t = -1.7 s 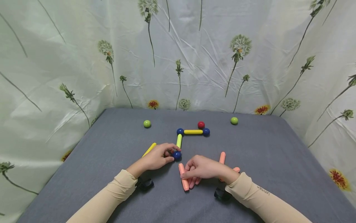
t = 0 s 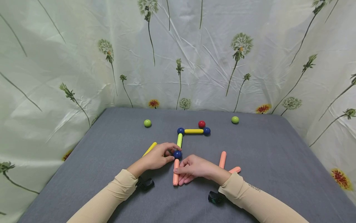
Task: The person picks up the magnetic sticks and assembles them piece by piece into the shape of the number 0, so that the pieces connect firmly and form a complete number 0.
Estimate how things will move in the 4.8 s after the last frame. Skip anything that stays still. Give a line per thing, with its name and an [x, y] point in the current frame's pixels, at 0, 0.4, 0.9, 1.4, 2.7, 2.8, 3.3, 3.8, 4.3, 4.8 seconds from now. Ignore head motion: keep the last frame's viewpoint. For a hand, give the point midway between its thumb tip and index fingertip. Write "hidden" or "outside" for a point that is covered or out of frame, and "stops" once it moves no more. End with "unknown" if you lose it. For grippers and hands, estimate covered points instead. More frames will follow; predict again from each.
left hand: [176, 156] [176, 156] [176, 156] [176, 156] [175, 156] [175, 156] [175, 156] [171, 151] [154, 130] [144, 122]
right hand: [174, 176] [173, 175] [173, 174] [173, 173] [177, 171] [178, 170] [180, 166] [180, 158] [177, 154] [174, 154]

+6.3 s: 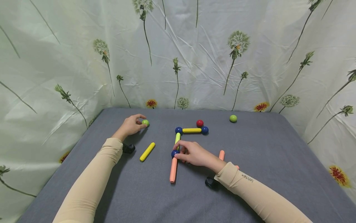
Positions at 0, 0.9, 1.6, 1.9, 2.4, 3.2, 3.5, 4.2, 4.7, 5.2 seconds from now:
green magnetic ball: [145, 123] [147, 124] [152, 129] [154, 133] [157, 147] [161, 180] [164, 185] [168, 187] [169, 189] [171, 189]
left hand: [144, 122] [147, 123] [151, 130] [155, 135] [157, 149] [160, 183] [163, 188] [167, 191] [169, 193] [171, 194]

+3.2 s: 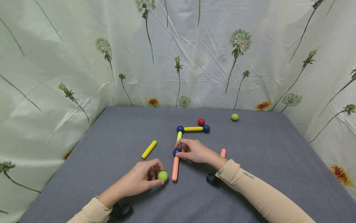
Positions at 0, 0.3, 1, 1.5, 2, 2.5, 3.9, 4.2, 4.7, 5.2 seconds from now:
green magnetic ball: [163, 177] [166, 182] [170, 184] [171, 186] [173, 186] stops
left hand: [162, 180] [165, 185] [169, 189] [171, 190] [172, 191] stops
right hand: [174, 153] [174, 153] [174, 153] [174, 153] [173, 153] [174, 153] [164, 142] [156, 138] [151, 142] [151, 147]

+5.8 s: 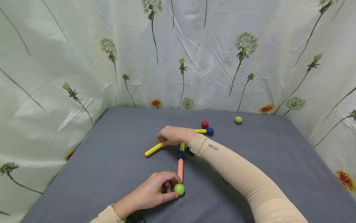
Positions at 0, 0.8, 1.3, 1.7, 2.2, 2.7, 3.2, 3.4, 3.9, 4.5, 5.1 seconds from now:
yellow magnetic stick: [155, 149] [179, 139] [197, 148] [203, 161] [203, 178] [202, 185] [201, 186] stops
right hand: [159, 147] [186, 142] [203, 151] [210, 164] [211, 182] [210, 189] [209, 190] [208, 191] [207, 193] [217, 177] [229, 170]

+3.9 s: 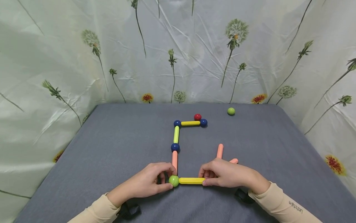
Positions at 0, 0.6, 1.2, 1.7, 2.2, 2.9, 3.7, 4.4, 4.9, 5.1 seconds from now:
pink magnetic stick: [220, 154] [220, 154] [221, 156] [224, 155] [228, 153] [237, 142] stops
pink magnetic stick: [234, 161] [234, 161] [234, 161] [227, 167] [227, 159] [234, 147] [229, 147] stops
right hand: [201, 186] [210, 170] [222, 162] [226, 167] [228, 160] [236, 148] [207, 121] [195, 116] stops

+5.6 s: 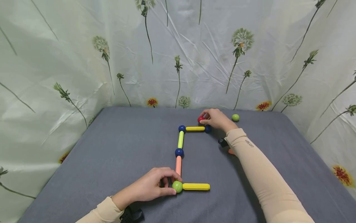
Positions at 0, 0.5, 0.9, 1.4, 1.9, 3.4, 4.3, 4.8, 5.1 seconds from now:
red magnetic ball: [201, 120] [208, 120] [215, 129] [217, 145] [222, 164] [219, 184] [217, 186] stops
right hand: [199, 121] [206, 121] [214, 130] [216, 147] [221, 167] [218, 187] [216, 188] stops

